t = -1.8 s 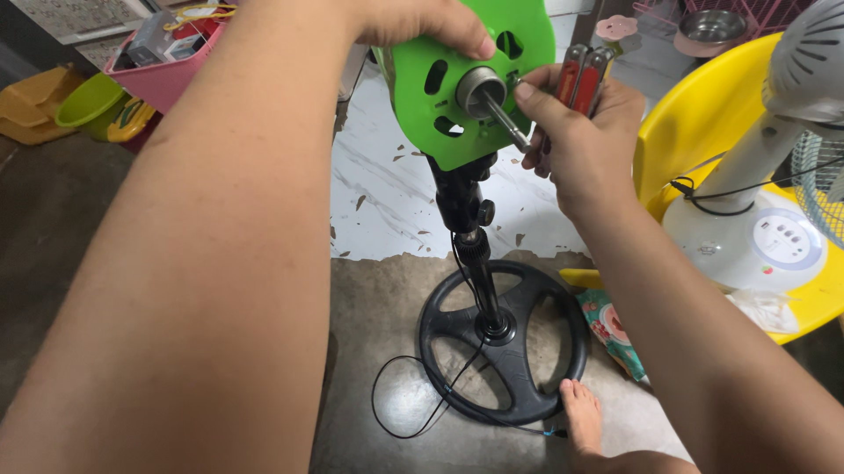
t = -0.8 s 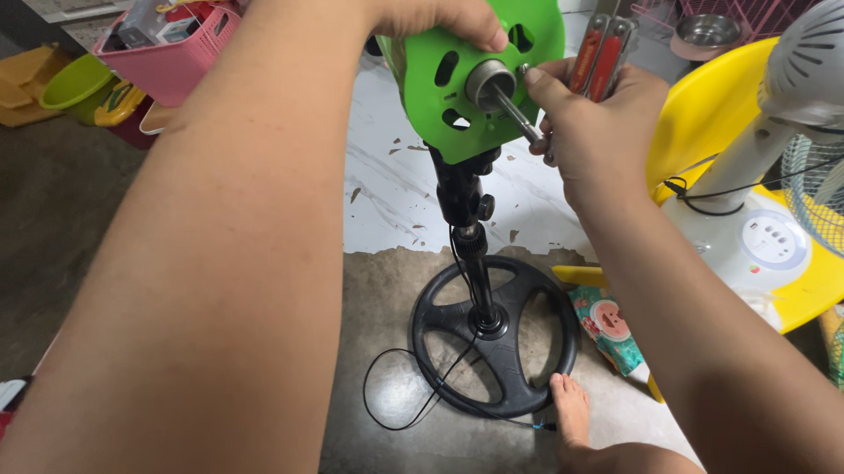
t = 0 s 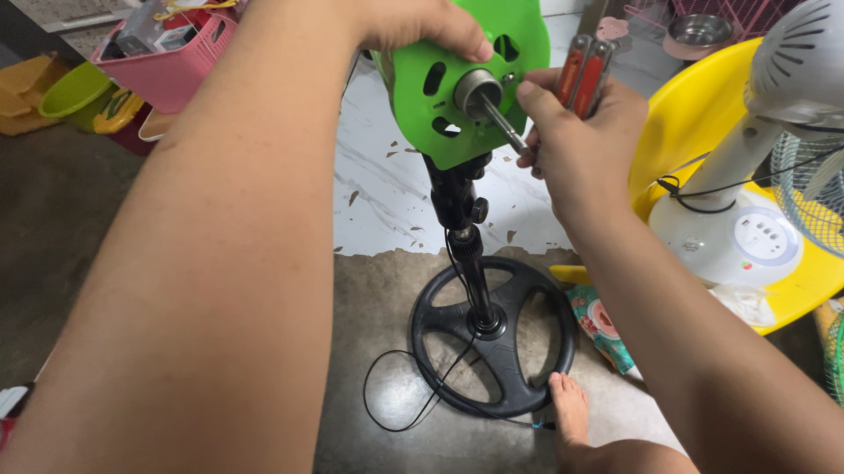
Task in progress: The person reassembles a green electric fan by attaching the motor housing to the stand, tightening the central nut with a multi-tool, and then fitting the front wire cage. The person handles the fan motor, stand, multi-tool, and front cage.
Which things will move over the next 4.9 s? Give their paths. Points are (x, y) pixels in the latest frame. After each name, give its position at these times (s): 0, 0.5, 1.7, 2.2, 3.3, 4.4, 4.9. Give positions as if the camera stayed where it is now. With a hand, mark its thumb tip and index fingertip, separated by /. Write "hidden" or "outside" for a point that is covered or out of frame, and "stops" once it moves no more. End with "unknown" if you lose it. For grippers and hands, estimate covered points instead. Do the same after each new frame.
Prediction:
red and silver multi-tool: (578, 84) (560, 213) (572, 163) (580, 160) (599, 177) (610, 181) (624, 174)
green fan motor housing on black stand: (470, 76) (476, 77) (474, 80) (471, 80) (474, 83) (490, 92) (493, 95)
small silver screw: (509, 79) (515, 82) (515, 82) (514, 83) (515, 85) (532, 97) (537, 102)
left hand: (484, 59)/(459, 47) (487, 58)/(450, 48) (483, 61)/(441, 43) (488, 62)/(451, 46) (491, 67)/(455, 52) (508, 82)/(463, 51) (510, 87)/(457, 47)
right hand: (530, 93)/(536, 91) (568, 195)/(560, 188) (543, 176)/(566, 146) (546, 159)/(562, 159) (559, 130)/(564, 154) (568, 159)/(584, 173) (608, 121)/(598, 169)

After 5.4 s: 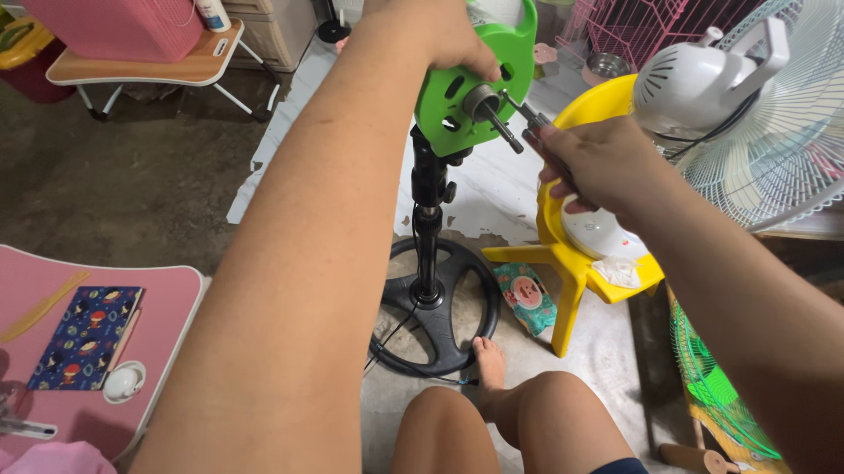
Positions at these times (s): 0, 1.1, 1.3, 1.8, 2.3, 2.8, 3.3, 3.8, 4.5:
left hand: (492, 78)/(451, 38) (489, 82)/(448, 29) (491, 83)/(448, 27) (491, 81)/(453, 22) (491, 83)/(451, 23) (493, 82)/(454, 19) (492, 84)/(450, 28) (486, 84)/(444, 22) (490, 86)/(456, 19)
right hand: (550, 130)/(546, 164) (533, 160)/(551, 149) (536, 158)/(568, 143) (544, 138)/(548, 156) (549, 132)/(549, 148) (549, 143)/(554, 140) (555, 124)/(543, 142) (549, 133)/(549, 154) (547, 164)/(560, 128)

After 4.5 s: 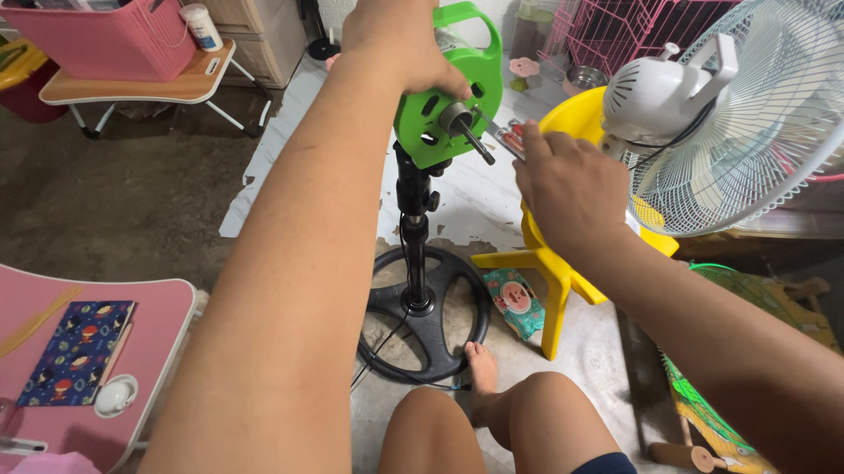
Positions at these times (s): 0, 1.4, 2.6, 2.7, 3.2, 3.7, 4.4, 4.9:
red and silver multi-tool: (516, 142) (507, 144) (516, 145) (516, 142) (513, 147) (514, 152) (563, 173) (469, 214)
left hand: (462, 97)/(429, 35) (459, 101)/(428, 35) (497, 75)/(423, 47) (495, 82)/(425, 44) (462, 111)/(436, 54) (463, 110)/(436, 61) outside/(421, 34) (365, 143)/(428, 152)
right hand: (518, 168)/(529, 135) (500, 156)/(518, 156) (515, 175)/(535, 120) (516, 175)/(536, 121) (512, 174)/(536, 152) (513, 157)/(521, 172) (521, 191)/(533, 197) (454, 233)/(447, 221)

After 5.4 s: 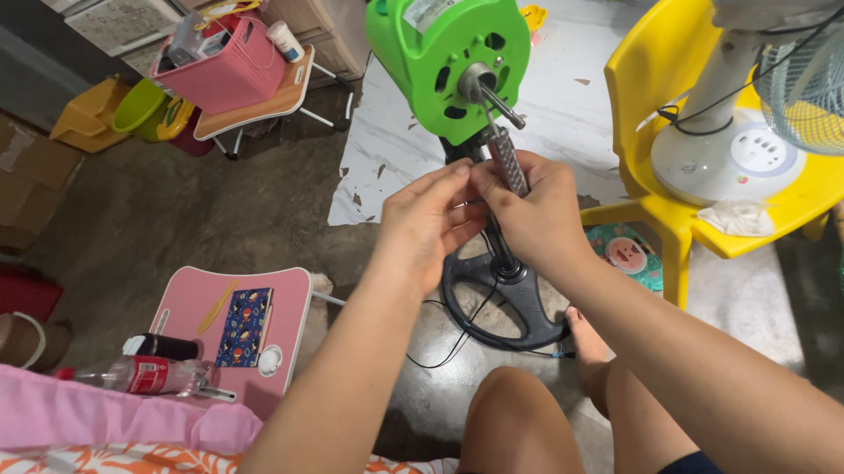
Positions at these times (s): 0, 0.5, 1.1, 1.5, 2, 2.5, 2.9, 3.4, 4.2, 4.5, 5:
red and silver multi-tool: (506, 162) (502, 186) (498, 202) (497, 179) (495, 166) (494, 165) (495, 185) (491, 174) (483, 177) (463, 171) (474, 170)
small silver screw: hidden (448, 171) (445, 153) (453, 120) (452, 113) (451, 110) (452, 103) (453, 101) (452, 93) stops
left hand: (460, 174)/(471, 170) (439, 173)/(451, 175) (439, 151)/(446, 152) (447, 123)/(458, 128) (443, 118)/(458, 121) (444, 116)/(460, 120) (444, 153)/(468, 171) (452, 126)/(479, 138) (453, 125)/(482, 153) (435, 128)/(475, 159) (446, 128)/(477, 154)
right hand: (477, 173)/(475, 179) (476, 203)/(494, 190) (494, 213)/(490, 176) (490, 184)/(486, 158) (490, 170)/(490, 146) (488, 166)/(490, 144) (501, 143)/(479, 178) (497, 141)/(459, 165) (491, 158)/(450, 190) (476, 182)/(447, 203) (485, 165)/(457, 194)

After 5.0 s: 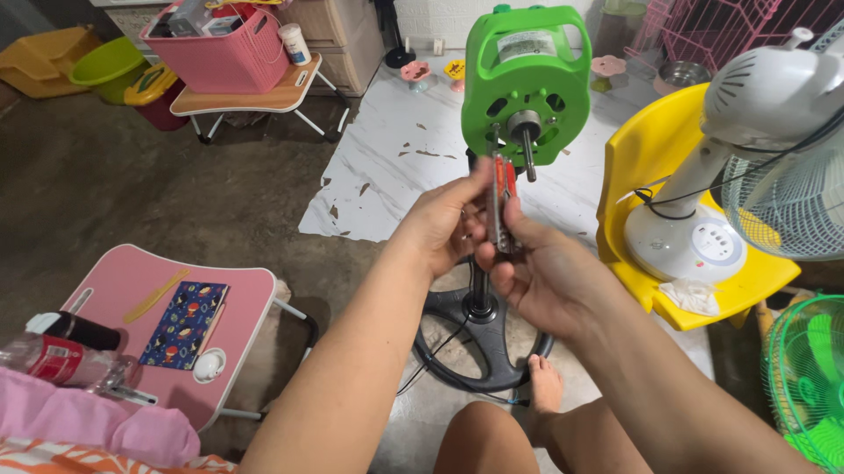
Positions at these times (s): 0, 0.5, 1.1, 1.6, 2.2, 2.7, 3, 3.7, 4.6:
red and silver multi-tool: (502, 204) (503, 207) (505, 191) (495, 205) (507, 194) (501, 201) (503, 194) (511, 204) (562, 139)
green fan motor housing on black stand: (526, 92) (526, 92) (526, 92) (526, 92) (526, 92) (526, 92) (526, 92) (526, 92) (501, 82)
left hand: (485, 160)/(504, 190) (485, 159)/(507, 189) (479, 153)/(505, 193) (479, 154)/(496, 190) (483, 159)/(505, 191) (483, 156)/(502, 197) (488, 169)/(502, 197) (543, 14)/outside (529, 84)/(490, 33)
right hand: (515, 202)/(483, 223) (522, 199)/(482, 223) (521, 189)/(484, 206) (511, 200)/(474, 219) (526, 194)/(491, 209) (520, 191)/(478, 213) (520, 194)/(483, 211) (528, 192)/(496, 217) (573, 180)/(588, 123)

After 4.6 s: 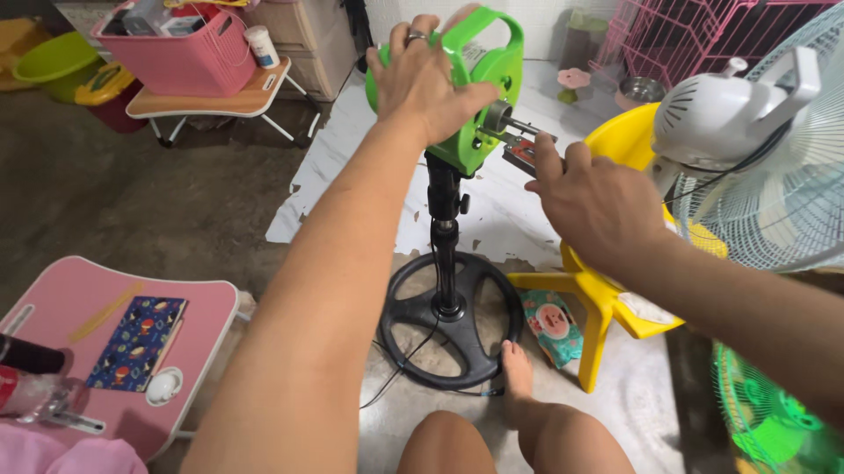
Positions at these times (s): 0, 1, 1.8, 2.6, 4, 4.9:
red and silver multi-tool: (525, 154) (532, 171) (524, 168) (512, 173) (583, 312) (566, 301)
green fan motor housing on black stand: (467, 97) (472, 87) (482, 88) (497, 90) hidden hidden
left hand: (494, 100)/(456, 48) (486, 99)/(488, 58) (490, 99)/(493, 60) (482, 101)/(432, 36) (574, 318)/(569, 316) (683, 388)/(657, 385)
right hand: (535, 194)/(549, 140) (519, 176)/(543, 160) (524, 161)/(537, 177) (528, 179)/(540, 182) (614, 330)/(613, 307) (748, 467)/(774, 472)

